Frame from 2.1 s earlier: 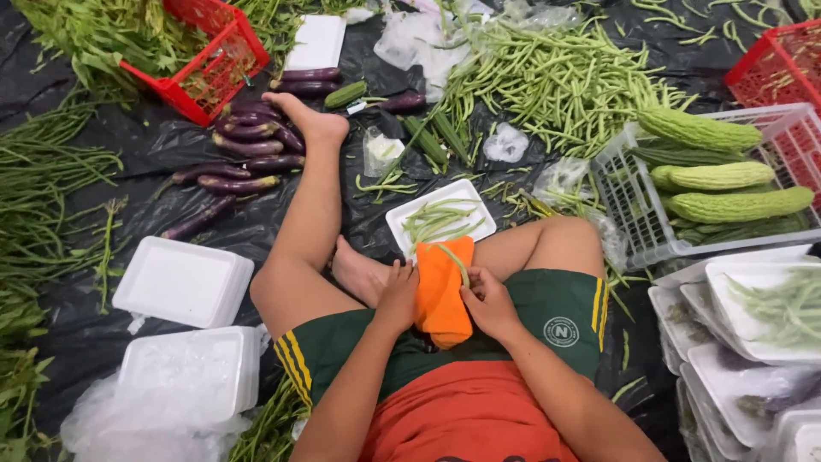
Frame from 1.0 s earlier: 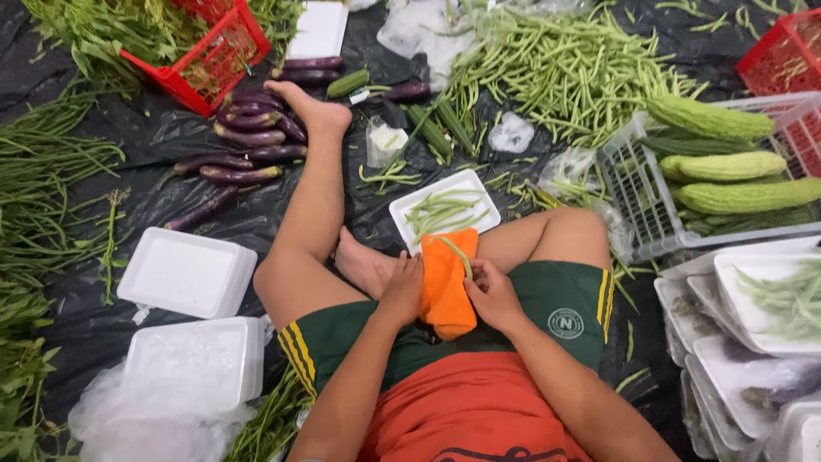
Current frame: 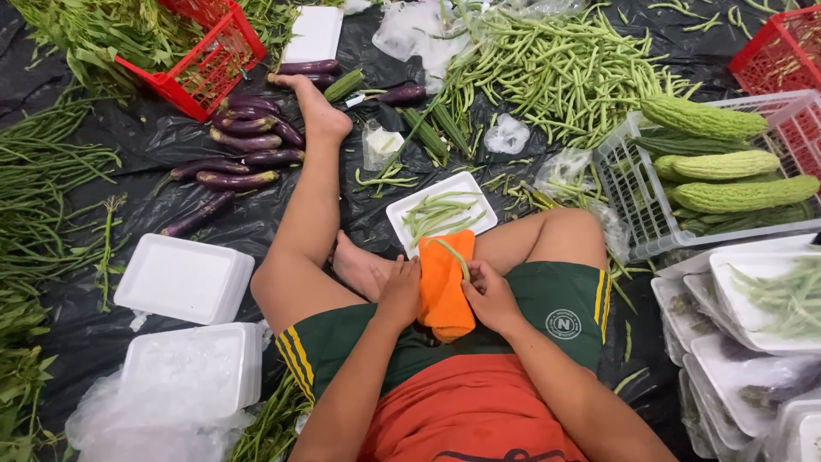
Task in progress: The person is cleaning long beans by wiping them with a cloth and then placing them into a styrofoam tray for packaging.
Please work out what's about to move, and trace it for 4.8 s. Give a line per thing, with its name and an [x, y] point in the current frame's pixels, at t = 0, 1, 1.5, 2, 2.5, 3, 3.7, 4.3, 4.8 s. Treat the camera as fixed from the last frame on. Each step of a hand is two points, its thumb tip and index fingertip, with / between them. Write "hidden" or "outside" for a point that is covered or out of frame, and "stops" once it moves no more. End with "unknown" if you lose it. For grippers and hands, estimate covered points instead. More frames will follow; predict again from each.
orange cloth: [445, 286] [441, 277] [429, 282] [414, 280] [415, 283] [396, 275] [399, 295] [447, 313] [438, 307]
single green bean: [458, 255] [455, 254] [438, 265] [427, 269] [432, 276] [467, 224] [454, 209] hidden hidden
left hand: [275, 77]/[298, 71] [270, 83]/[305, 64] [276, 82]/[310, 59] [275, 84]/[308, 66] [275, 85]/[306, 68] [273, 87]/[307, 71] [275, 90]/[308, 72] [276, 86]/[289, 91] [277, 90]/[288, 97]
right hand: [462, 282]/[461, 270] [460, 285]/[459, 269] [453, 288]/[451, 275] [451, 296]/[449, 285] [454, 295]/[452, 283] [489, 246]/[486, 235] [449, 234]/[448, 217] [446, 267]/[442, 260] [405, 404]/[408, 393]

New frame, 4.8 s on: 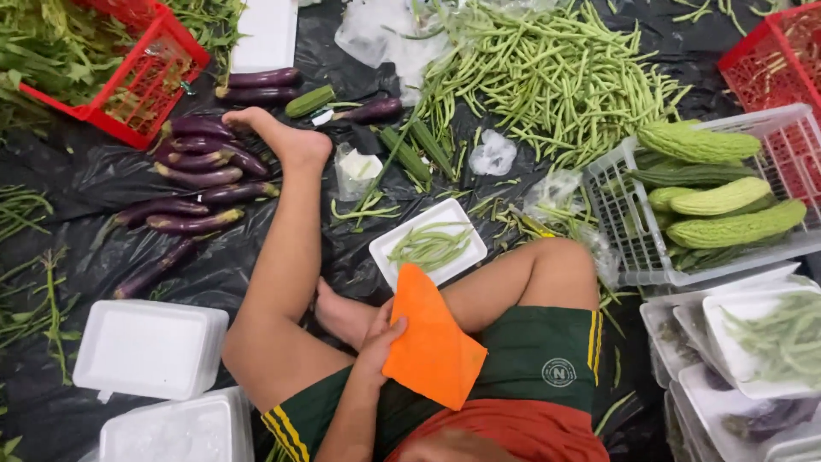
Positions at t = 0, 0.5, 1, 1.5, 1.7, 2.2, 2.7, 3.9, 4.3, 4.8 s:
orange cloth: [430, 340] [433, 365] [444, 354] [450, 363] [441, 369] stops
clear plastic wrap bag: [493, 153] [493, 153] [493, 153] [493, 153] [493, 153] [493, 153] [493, 153] [482, 184] [486, 191] [420, 321]
left hand: [225, 121]/[240, 114] [226, 126]/[243, 117] [238, 130]/[236, 121] [232, 121]/[245, 116] [233, 119]/[242, 115] [224, 126]/[222, 125] [210, 122]/[231, 103] [216, 116]/[233, 110] stops
right hand: outside/[406, 457] outside [541, 232]/[544, 230] [539, 233]/[543, 231] [539, 233]/[542, 232] [605, 252]/[607, 233] [599, 249]/[602, 223] [476, 228]/[472, 213] [479, 219]/[481, 205] [450, 312]/[439, 299]

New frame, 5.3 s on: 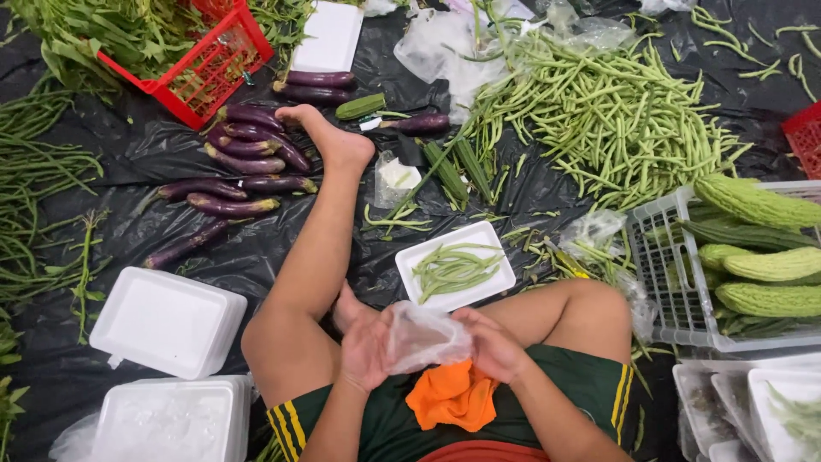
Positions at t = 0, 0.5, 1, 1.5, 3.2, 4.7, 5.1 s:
foam tray of green beans: [454, 267] [454, 267] [454, 267] [454, 267] [442, 268] [469, 259] [469, 259]
clear plastic wrap bag: [427, 338] [430, 340] [416, 316] [424, 337] [485, 317] [480, 351] [545, 406]
left hand: [279, 115]/[291, 109] [286, 126]/[291, 116] [282, 115]/[293, 112] [282, 116]/[289, 110] [430, 225]/[445, 214] [432, 321]/[422, 311] [503, 364]/[509, 378]
right hand: [467, 331]/[453, 319] [468, 302]/[454, 294] [483, 303]/[480, 320] [451, 341]/[443, 349] [495, 299]/[488, 302] [498, 358]/[502, 369] [610, 385]/[595, 391]

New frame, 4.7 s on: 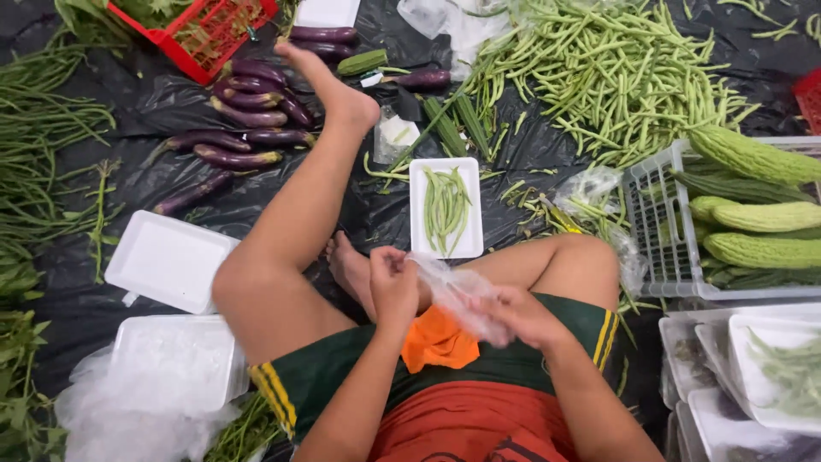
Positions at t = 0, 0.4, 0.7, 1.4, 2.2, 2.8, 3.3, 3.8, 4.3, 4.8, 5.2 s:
foam tray of green beans: [445, 208] [445, 208] [445, 208] [445, 208] [449, 203] [449, 206] [449, 210] [444, 219] [454, 191] [430, 269] [437, 267]
clear plastic wrap bag: [459, 296] [515, 340] [496, 298] [447, 207] [453, 205] [450, 211] [451, 210] [447, 214] [456, 188] [428, 261] [432, 257]
left hand: [413, 265]/[404, 256] [475, 297]/[479, 309] [466, 255]/[457, 280] [426, 188]/[422, 192] [421, 186]/[419, 193] [416, 183]/[416, 193] [412, 199]/[402, 195] [414, 212]/[404, 205] [397, 175]/[395, 169] [394, 280]/[391, 266] [402, 277]/[402, 270]
right hand: [475, 302]/[480, 313] [579, 323]/[564, 329] [508, 289]/[507, 273] [466, 189]/[468, 194] [485, 184]/[489, 196] [486, 189]/[484, 201] [491, 199]/[491, 204] [481, 215]/[484, 222] [494, 184]/[496, 199] [468, 258]/[473, 272] [470, 253]/[474, 267]

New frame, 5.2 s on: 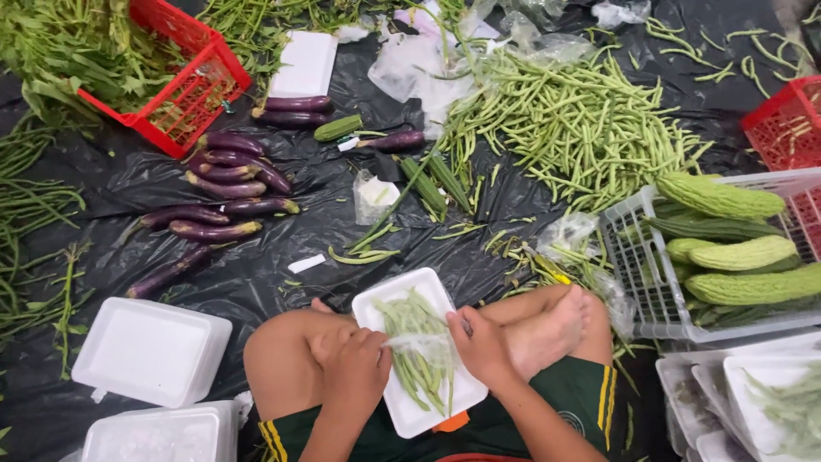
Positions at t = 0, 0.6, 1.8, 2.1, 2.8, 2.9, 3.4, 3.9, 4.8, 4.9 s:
foam tray of green beans: [419, 352] [424, 352] [453, 382] [452, 385] [443, 376] [444, 376] [439, 371] stops
clear plastic wrap bag: [416, 327] [419, 330] [449, 366] [449, 362] [443, 372] [443, 372] [440, 364] [437, 360] [440, 367] [439, 367]
left hand: [386, 352]/[386, 345] [385, 356]/[386, 351] [410, 400]/[409, 392] [400, 388]/[403, 381] [388, 378]/[393, 372] [385, 372]/[391, 370] [385, 368]/[390, 366] [401, 390]/[410, 375] [415, 457]/[406, 432] [414, 453]/[402, 431]
right hand: [452, 320]/[458, 332] [456, 317]/[459, 330] [491, 372]/[492, 355] [489, 387]/[485, 379] [469, 441]/[467, 420] [483, 443]/[469, 421] [488, 429]/[498, 424] [494, 435]/[498, 412] stops

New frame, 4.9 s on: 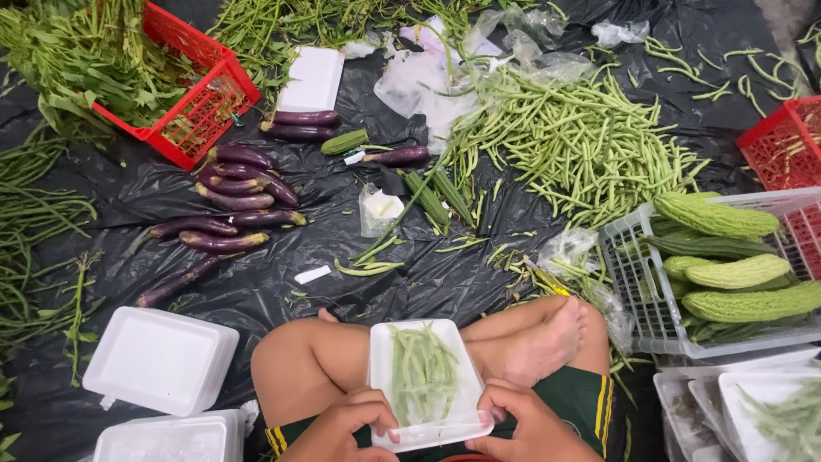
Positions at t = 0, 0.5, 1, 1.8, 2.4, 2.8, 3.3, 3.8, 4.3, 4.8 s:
foam tray of green beans: [426, 382] [420, 363] [430, 359] [429, 349] [425, 339] [434, 333] [470, 330] [486, 325] [596, 411] outside
clear plastic wrap bag: [426, 379] [420, 363] [430, 359] [429, 351] [425, 339] [434, 333] [470, 330] [486, 325] [596, 411] outside
left hand: outside/[387, 442] [377, 404]/[357, 411] [386, 391]/[393, 368] [397, 381]/[403, 372] [396, 370]/[384, 351] [388, 370]/[386, 357] [429, 373]/[431, 347] [443, 360]/[450, 345] [544, 400]/[546, 388] outside
right hand: [476, 446]/[488, 428] [475, 429]/[482, 418] [476, 405]/[476, 397] [453, 422]/[438, 389] [473, 362]/[481, 330] [474, 375]/[473, 338] [524, 392]/[521, 360] outside outside outside

